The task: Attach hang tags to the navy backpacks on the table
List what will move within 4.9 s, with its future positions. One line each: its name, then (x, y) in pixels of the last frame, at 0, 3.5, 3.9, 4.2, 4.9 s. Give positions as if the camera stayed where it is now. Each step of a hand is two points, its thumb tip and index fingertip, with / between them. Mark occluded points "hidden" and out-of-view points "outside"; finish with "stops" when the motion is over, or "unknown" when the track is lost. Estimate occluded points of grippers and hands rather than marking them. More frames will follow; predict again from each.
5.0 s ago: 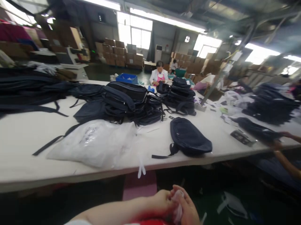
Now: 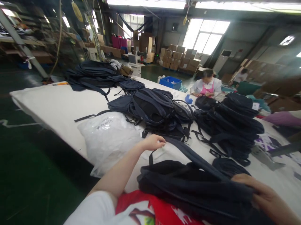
navy backpack: (193, 186) (174, 168) (173, 167) (172, 167) (178, 170)
left hand: (165, 144)/(167, 145) (184, 153)/(181, 162) (184, 155)/(178, 162) (184, 155)/(178, 163) (179, 169)/(168, 171)
right hand: (240, 188)/(233, 183) (183, 170)/(184, 172) (179, 174)/(178, 173) (183, 163)/(183, 166) (215, 145)/(215, 147)

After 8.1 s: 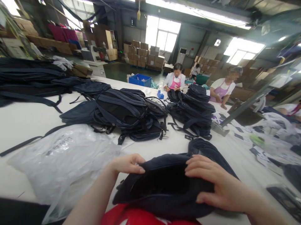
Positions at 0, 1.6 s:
navy backpack: (165, 186) (159, 182)
left hand: (145, 171)/(146, 174) (157, 162)/(153, 156)
right hand: (201, 198)/(188, 173) (171, 187)/(169, 163)

